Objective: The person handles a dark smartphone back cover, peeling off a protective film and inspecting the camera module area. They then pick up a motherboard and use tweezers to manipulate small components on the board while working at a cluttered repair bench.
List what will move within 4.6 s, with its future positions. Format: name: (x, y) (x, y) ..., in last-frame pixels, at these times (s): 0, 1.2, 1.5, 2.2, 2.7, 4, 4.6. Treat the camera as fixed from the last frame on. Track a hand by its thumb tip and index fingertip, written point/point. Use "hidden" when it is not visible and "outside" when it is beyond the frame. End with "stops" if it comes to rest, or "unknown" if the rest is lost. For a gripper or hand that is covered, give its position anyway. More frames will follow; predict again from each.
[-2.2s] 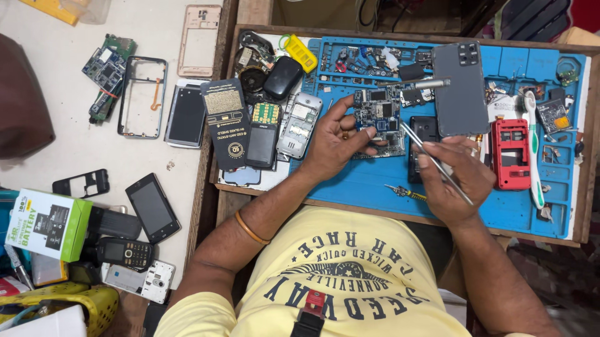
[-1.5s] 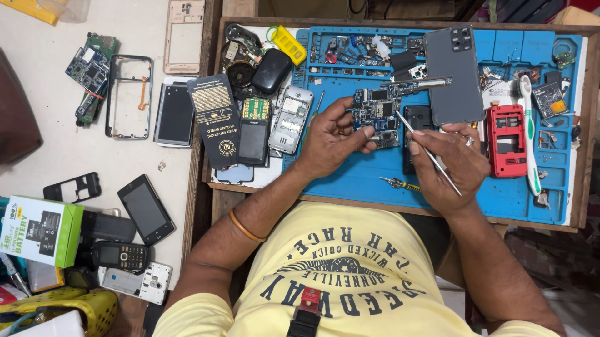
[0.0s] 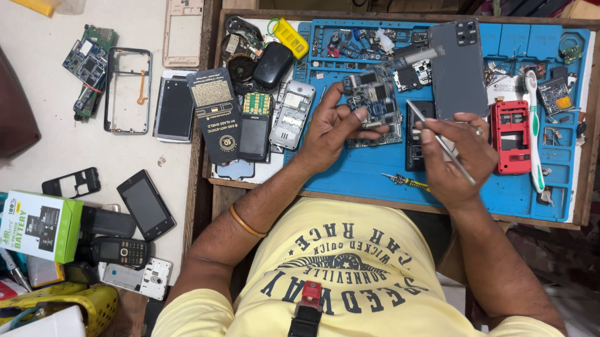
blue smartphone motherboard: (373, 96) (367, 114) (368, 113) (370, 114) (376, 108) (355, 94) (340, 87)
metal tweezers: (441, 142) (408, 157) (415, 154) (412, 154) (406, 156) (427, 157) (408, 154)
left hand: (362, 111)/(364, 88) (359, 102)/(362, 106) (357, 100)/(361, 101) (358, 103)/(366, 106) (358, 106)/(373, 104) (352, 99)/(342, 60) (350, 97)/(329, 55)
right hand: (423, 133)/(426, 127) (393, 150)/(395, 145) (399, 146)/(400, 142) (397, 146)/(398, 139) (392, 149)/(396, 142) (402, 134)/(405, 130) (412, 307)/(388, 286)

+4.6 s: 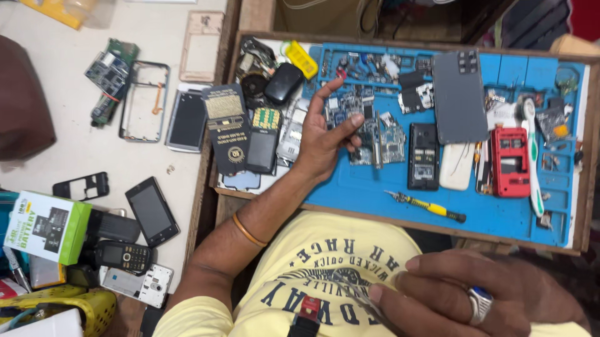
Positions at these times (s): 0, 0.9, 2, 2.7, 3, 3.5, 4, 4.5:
blue smartphone motherboard: (352, 110) (349, 122) (372, 124) (363, 134) (367, 137) (372, 141) stops
metal tweezers: (413, 176) (388, 170) (372, 175) (403, 164) (405, 167) (413, 165) (403, 166) (404, 165)
left hand: (361, 119)/(343, 80) (366, 134)/(340, 100) (355, 123)/(379, 90) (337, 110)/(384, 104) (342, 116)/(387, 110) (347, 120)/(391, 116) (350, 121)/(391, 121) (346, 120)/(392, 122)
right hand: (413, 322)/(391, 299) (372, 180)/(376, 169) (362, 168)/(371, 148) (393, 160)/(399, 149) (395, 160)/(401, 154) (406, 159)/(408, 150) (393, 163)/(397, 154) (392, 164)/(398, 155)

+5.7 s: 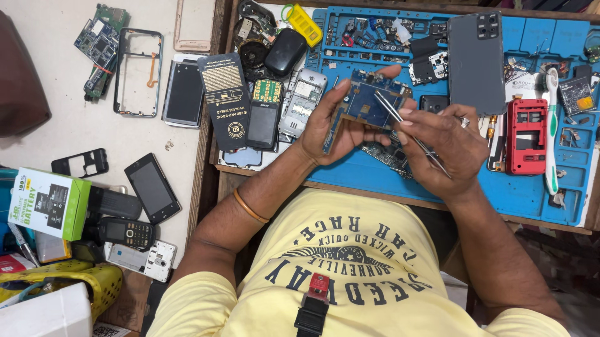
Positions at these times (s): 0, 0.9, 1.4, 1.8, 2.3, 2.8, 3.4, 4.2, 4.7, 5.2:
blue smartphone motherboard: (371, 101) (374, 128) (374, 133) (366, 119) (361, 118) (357, 118) (378, 108) (365, 88) stops
metal tweezers: (412, 134) (418, 139) (415, 141) (432, 141) (431, 143) (429, 145) (454, 129) (432, 136) (423, 140) (415, 141)
left hand: (341, 80)/(392, 70) (352, 104)/(409, 107) (353, 109)/(409, 115) (338, 104)/(401, 104) (328, 99)/(395, 106) (326, 91)/(390, 110) (377, 146)/(390, 73) (386, 121)/(355, 61) (386, 118)/(348, 57) (386, 118)/(351, 57)
right hand: (400, 131)/(406, 127) (403, 139)/(414, 133) (403, 143)/(412, 139) (418, 137)/(428, 133) (416, 141)/(426, 135) (412, 140)/(426, 138) (439, 125)/(453, 118) (416, 134)/(421, 121) (406, 135)/(416, 126) (399, 138)/(408, 129)

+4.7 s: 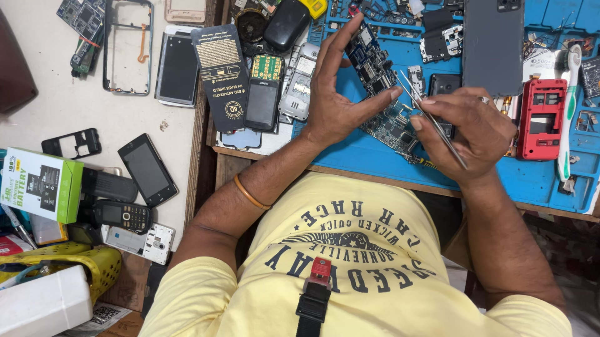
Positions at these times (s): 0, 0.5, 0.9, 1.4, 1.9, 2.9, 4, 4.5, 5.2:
blue smartphone motherboard: (369, 60) (372, 62) (375, 65) (378, 70) (381, 71) (414, 54) (412, 59) (392, 74) (396, 72)
metal tweezers: (433, 122) (425, 123) (425, 122) (419, 126) (434, 127) (477, 111) (473, 111) (444, 113) (453, 107)
left hand: (394, 98)/(355, 28) (394, 98)/(358, 28) (394, 101)/(362, 31) (396, 103)/(370, 27) (397, 105)/(374, 22) (386, 80)/(377, 22) (368, 66)/(377, 51) (355, 67)/(361, 69) (357, 67)/(367, 60)
right hand: (415, 116)/(427, 106) (407, 120)/(418, 110) (409, 116)/(418, 114) (400, 116)/(414, 116) (414, 112)/(426, 112) (453, 79)/(442, 82) (447, 85)/(438, 82) (424, 103)/(425, 96) (431, 95)/(429, 93)

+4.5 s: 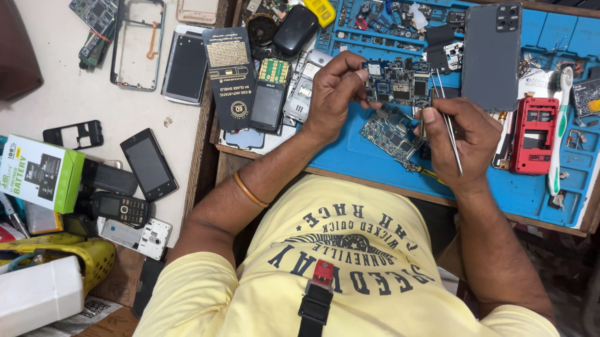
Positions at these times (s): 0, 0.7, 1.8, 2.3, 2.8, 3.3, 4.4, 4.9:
blue smartphone motherboard: (398, 82) (402, 81) (399, 80) (400, 64) (406, 65) (404, 63) (425, 60) (413, 62)
metal tweezers: (447, 122) (455, 116) (453, 121) (455, 113) (463, 112) (461, 110) (479, 120) (469, 122)
left hand: (363, 75)/(369, 77) (365, 75)/(375, 69) (363, 72)/(370, 73) (360, 69)/(367, 65) (366, 71)/(375, 62) (362, 69)/(372, 60) (219, 81)/outside (73, 16)/outside
right hand: (429, 111)/(429, 105) (435, 104)/(433, 102) (430, 107)/(425, 99) (423, 106)/(437, 99) (437, 100)/(445, 100) (445, 96)/(442, 90) (448, 101)/(438, 91) (441, 107)/(428, 95)

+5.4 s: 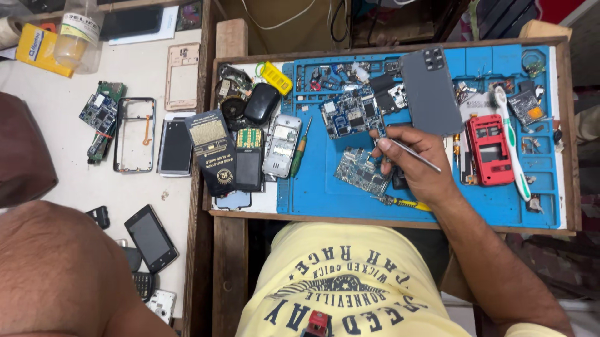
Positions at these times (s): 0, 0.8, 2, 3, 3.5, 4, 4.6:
blue smartphone motherboard: (352, 112) (364, 98) (362, 95) (374, 83) (366, 92) (356, 94) (362, 106)
metal tweezers: (410, 152) (418, 145) (413, 143) (419, 139) (405, 149) (423, 136) (411, 148)
left hand: (80, 82)/(7, 50) (143, 80)/(96, 55) (330, 92)/(332, 75) (362, 115)/(341, 62) (359, 111)/(342, 59) (349, 110)/(343, 60) (360, 114)/(352, 69)
right hand: (384, 145)/(374, 136) (396, 136)/(382, 126) (391, 133)/(381, 122) (398, 128)/(385, 118) (385, 138)/(373, 129) (418, 134)/(419, 109) (391, 138)/(398, 121)

